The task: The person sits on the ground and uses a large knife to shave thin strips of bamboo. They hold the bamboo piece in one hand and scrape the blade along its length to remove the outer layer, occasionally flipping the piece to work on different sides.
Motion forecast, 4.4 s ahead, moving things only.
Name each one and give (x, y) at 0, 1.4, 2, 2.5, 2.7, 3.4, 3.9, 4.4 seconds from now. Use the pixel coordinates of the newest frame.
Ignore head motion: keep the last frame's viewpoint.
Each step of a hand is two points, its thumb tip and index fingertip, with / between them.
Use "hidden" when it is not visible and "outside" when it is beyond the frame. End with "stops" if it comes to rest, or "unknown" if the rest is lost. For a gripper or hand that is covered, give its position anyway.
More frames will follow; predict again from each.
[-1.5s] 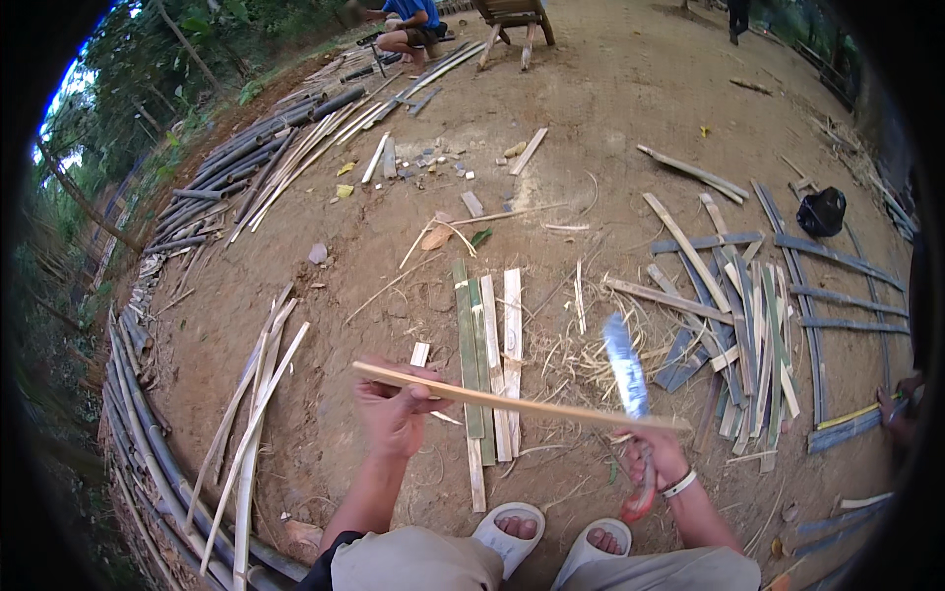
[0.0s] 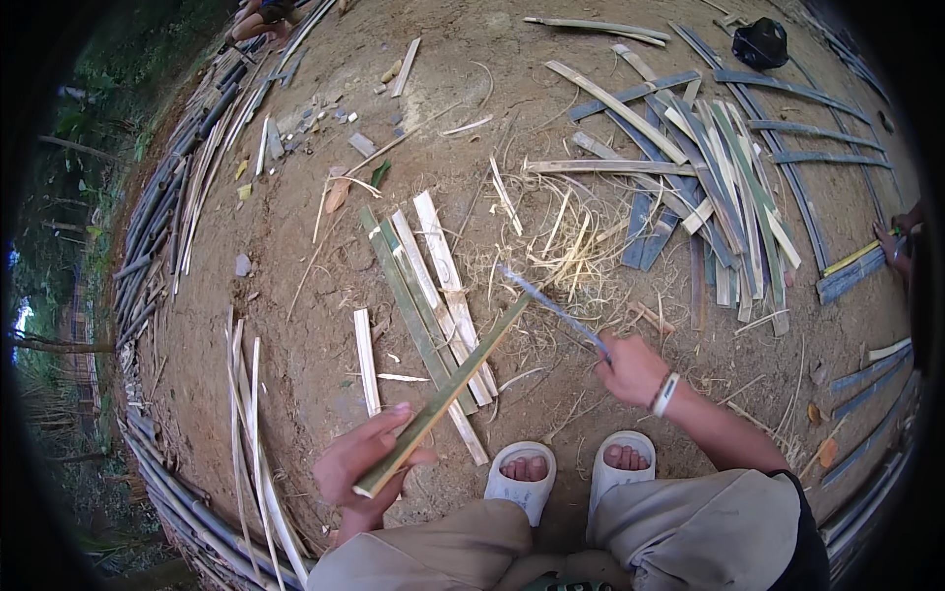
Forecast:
large knife with reddish handle: (573, 324) (541, 337) (579, 312) (562, 320) (548, 330) (517, 342) (524, 317) (526, 327)
green-skinned bamboo strip: (455, 384) (508, 369) (514, 367) (516, 391) (519, 388) (512, 395) stops
left hand: (437, 451)/(389, 440) (477, 480)/(446, 492) (482, 487)/(458, 491) (492, 490)/(478, 484) (497, 492)/(483, 486) stops
right hand: (611, 366)/(613, 351) (586, 377)/(579, 361) (607, 354)/(610, 340) (579, 328)/(582, 351) (570, 337)/(579, 366) (555, 338)/(570, 370) (552, 326)/(565, 355) (549, 334)/(562, 364)

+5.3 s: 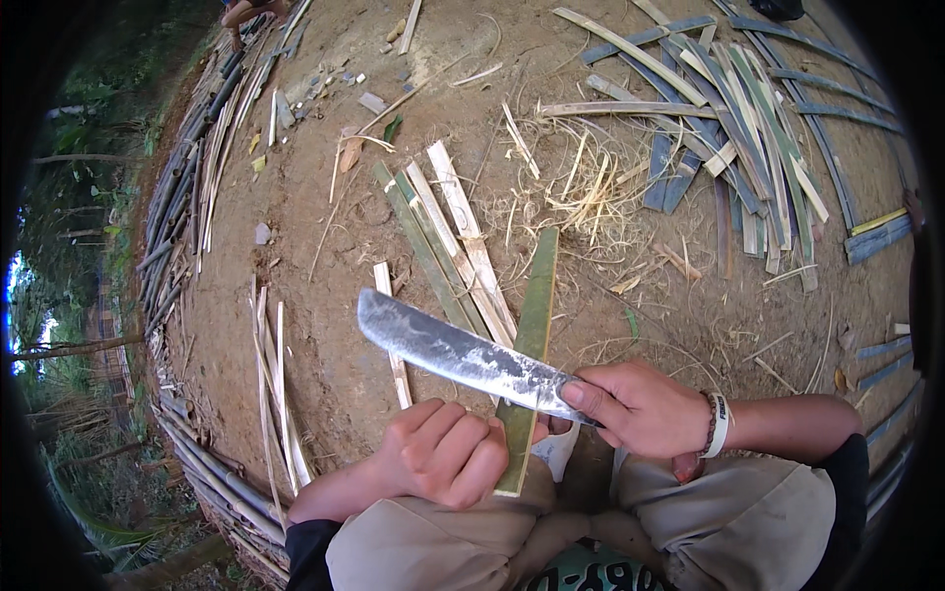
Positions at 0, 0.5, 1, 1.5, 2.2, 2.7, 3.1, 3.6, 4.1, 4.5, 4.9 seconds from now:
large knife with reddish handle: (509, 375) (532, 342) (538, 238) (630, 249) (485, 354) (497, 311) (481, 334) (523, 257) (559, 229) (540, 174) (554, 287)
green-skinned bamboo strip: (532, 347) (534, 322) (509, 301) (505, 319) (524, 318) (519, 328) (508, 331) (506, 323) (497, 318) (420, 283) (485, 271)
left hand: (495, 427)/(482, 429) (524, 396)/(500, 382) (501, 353)/(481, 327) (489, 448)/(480, 405) (481, 437)/(463, 423) (481, 442)/(464, 428) (449, 442)/(428, 438) (435, 437)/(409, 428) (396, 423)/(373, 412) (267, 340)/(299, 292) (320, 144)/(381, 140)
right hand: (564, 389)/(581, 419) (590, 369)/(592, 422) (638, 300)/(644, 394) (660, 306)/(662, 306) (576, 378)/(568, 361) (572, 364)/(569, 344) (576, 349)/(571, 331) (584, 289)/(576, 277) (614, 260)/(608, 246) (580, 233)/(556, 189) (567, 353)/(571, 357)

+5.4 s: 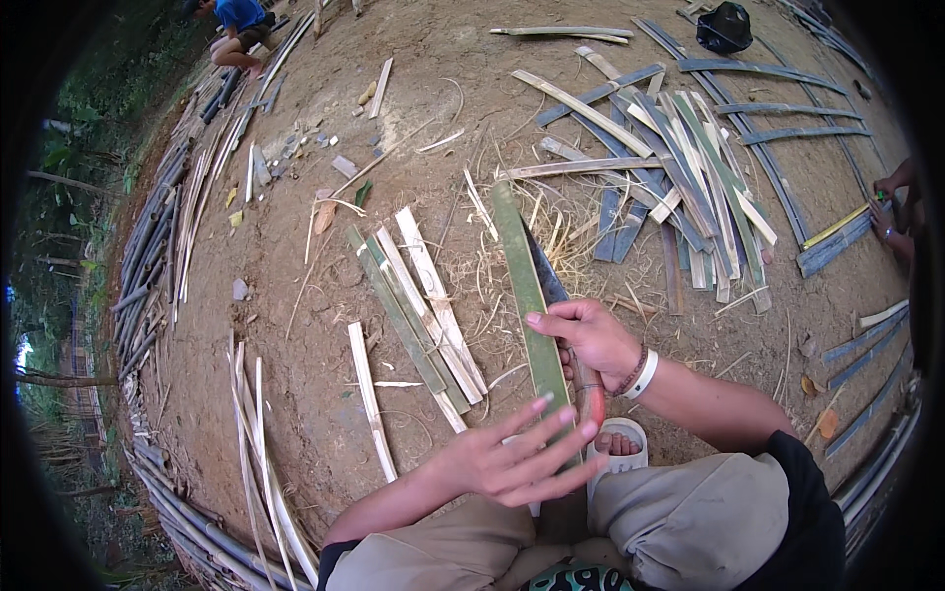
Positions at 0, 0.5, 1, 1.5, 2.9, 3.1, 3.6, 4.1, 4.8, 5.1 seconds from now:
large knife with reddish handle: (554, 293) (570, 293) (500, 319) (502, 322) (720, 207) (743, 179) (703, 224) (623, 257) (502, 411) (533, 343)
green-skinned bamboo strip: (534, 318) (464, 376) (468, 360) (464, 351) (680, 230) (711, 188) (701, 184) stops
bamboo strip with pale inner face and green back: (393, 310) (393, 310) (393, 310) (393, 310) (393, 310) (388, 313) (375, 318) (371, 327) (515, 354) (537, 344)
left hand: (565, 467)/(595, 451) (453, 477)/(444, 456) (450, 493)/(442, 470) (441, 488)/(420, 466) (441, 371)/(435, 368) (413, 359)/(401, 366) (404, 371)/(404, 370) (375, 413)/(381, 400) (492, 441)/(505, 446) (531, 428)/(543, 429)
right hand: (529, 316)/(535, 339) (592, 348)/(594, 318) (544, 355)/(546, 341) (550, 337)/(554, 326) (713, 260)/(715, 247) (740, 219)/(743, 214) (699, 272)/(701, 264) (652, 310)/(650, 292) (563, 428)/(568, 410) (589, 385)/(594, 366)

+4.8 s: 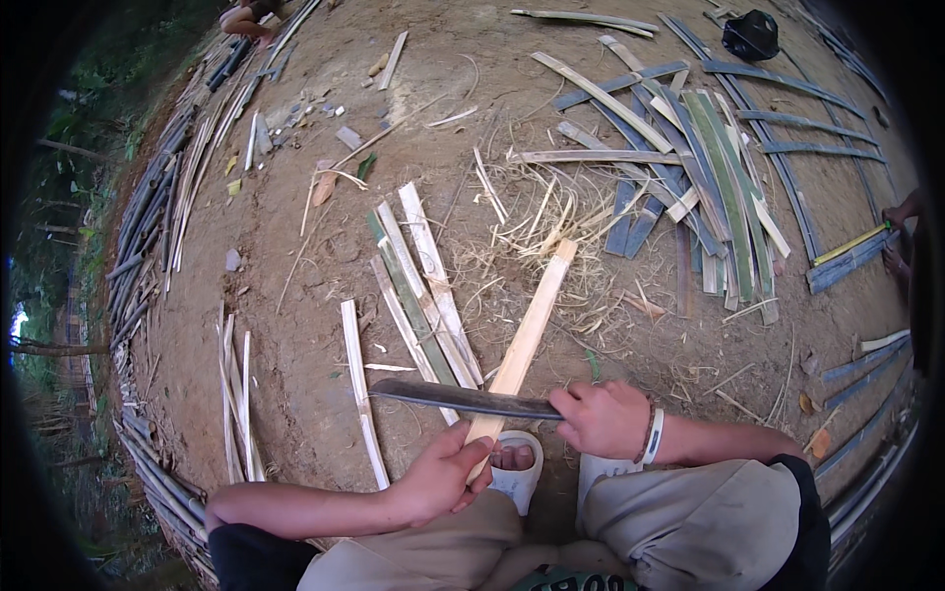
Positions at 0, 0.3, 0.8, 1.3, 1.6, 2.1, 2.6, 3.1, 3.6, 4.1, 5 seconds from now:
large knife with reddish handle: (499, 405) (538, 336) (536, 346) (526, 366) (547, 319) (531, 350) (548, 295) (559, 270) (573, 244) (553, 267) (540, 283)
bamboo strip with pale inner face and green back: (521, 349) (548, 343) (567, 325) (556, 327) (559, 324) (555, 310) (553, 309) (556, 307) (557, 307) (556, 298) (546, 293)
left hand: (487, 438)/(501, 443) (532, 429)/(544, 431) (558, 446)/(567, 446) (542, 439)/(551, 433) (544, 443)/(550, 441) (535, 441)/(547, 441) (534, 441)/(542, 434) (526, 441)/(534, 435) (525, 441)/(530, 431) (515, 430)/(525, 419) (503, 414)/(518, 405)
right hand: (563, 428)/(569, 409) (593, 385)/(601, 365) (596, 377)/(601, 359) (594, 378)/(593, 360) (599, 360)/(600, 344) (598, 345)/(597, 330) (607, 310)/(602, 300) (601, 300)/(601, 290) (609, 281)/(607, 272) (597, 297)/(594, 288) (599, 297)/(597, 288)

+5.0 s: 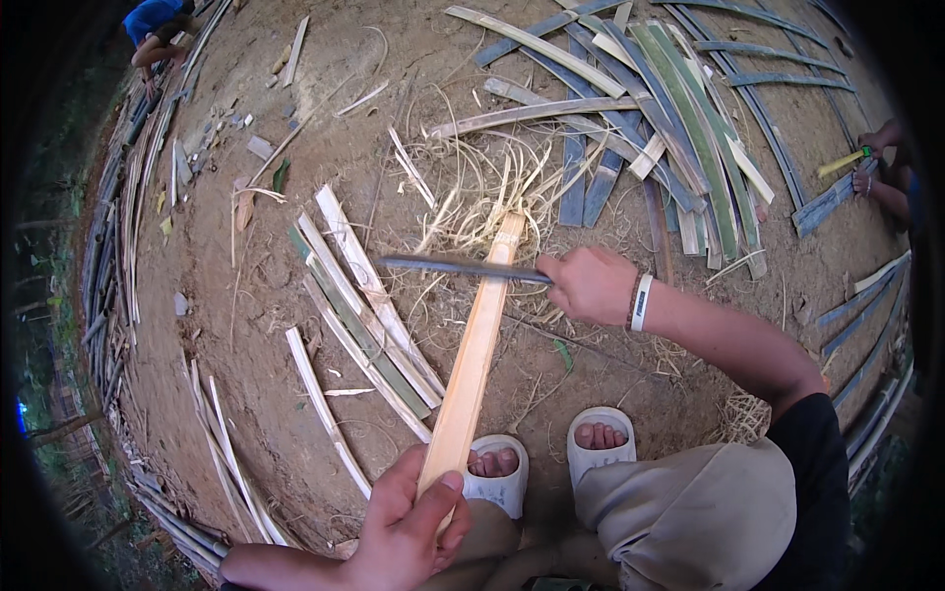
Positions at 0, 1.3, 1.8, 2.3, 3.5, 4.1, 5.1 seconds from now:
large knife with reddish handle: (495, 270) (543, 232) (547, 239) (570, 230) (487, 304) (491, 276) (485, 283)
bamboo strip with pale inner face and green back: (474, 358) (469, 350) (465, 344) (466, 337) (490, 346) (486, 343) (474, 345)
left hand: (461, 472)/(478, 452) (427, 451)/(462, 449) (420, 447)/(456, 445) (414, 446)/(445, 443) (492, 470)/(499, 457) (486, 469)/(494, 457) (480, 471)/(486, 459)
right hand: (565, 277)/(561, 265) (589, 274)/(590, 264) (593, 275)/(595, 261) (611, 270)/(616, 259) (551, 331)/(553, 318) (555, 301)/(550, 285) (559, 278)/(554, 266)

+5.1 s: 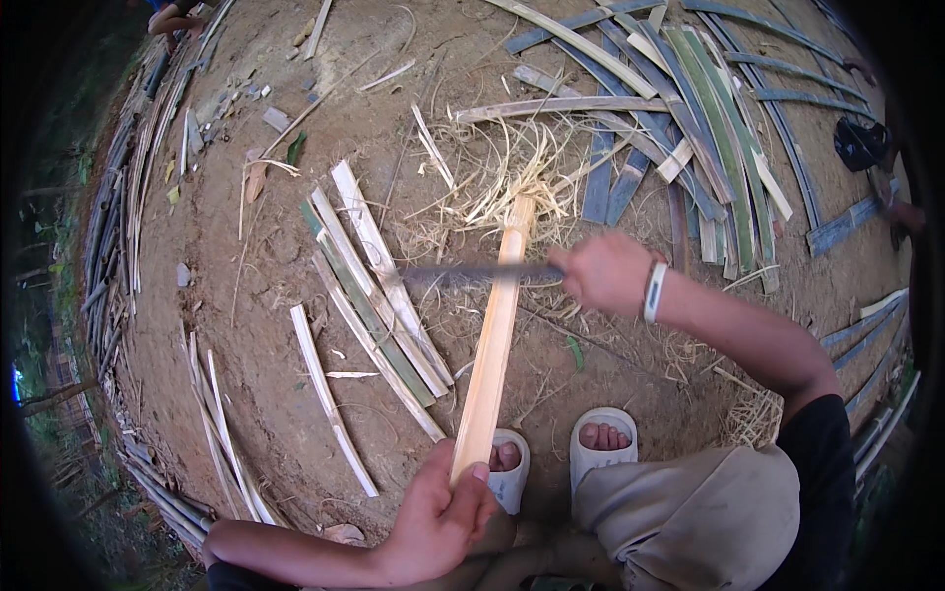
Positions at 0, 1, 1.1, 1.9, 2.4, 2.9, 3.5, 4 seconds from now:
large knife with reddish handle: (505, 272) (547, 234) (543, 231) (577, 199) (496, 249) (485, 290) (437, 364) (506, 286)
bamboo strip with pale inner face and green back: (495, 335) (452, 349) (445, 356) (535, 205) (455, 302) (398, 344) (436, 412) (485, 372)
left hand: (491, 465)/(497, 453) (387, 487)/(402, 485) (374, 496)/(390, 493) (527, 422)/(520, 388) (294, 191)/(302, 177) (331, 415)/(341, 384) (361, 578)/(392, 513) (461, 531)/(445, 530)
right hand: (581, 273)/(576, 261) (601, 256)/(602, 249) (600, 257)/(600, 250) (528, 266)/(524, 259) (540, 347)/(553, 302) (538, 368)/(551, 347) (524, 410)/(524, 387) (561, 315)/(558, 301)

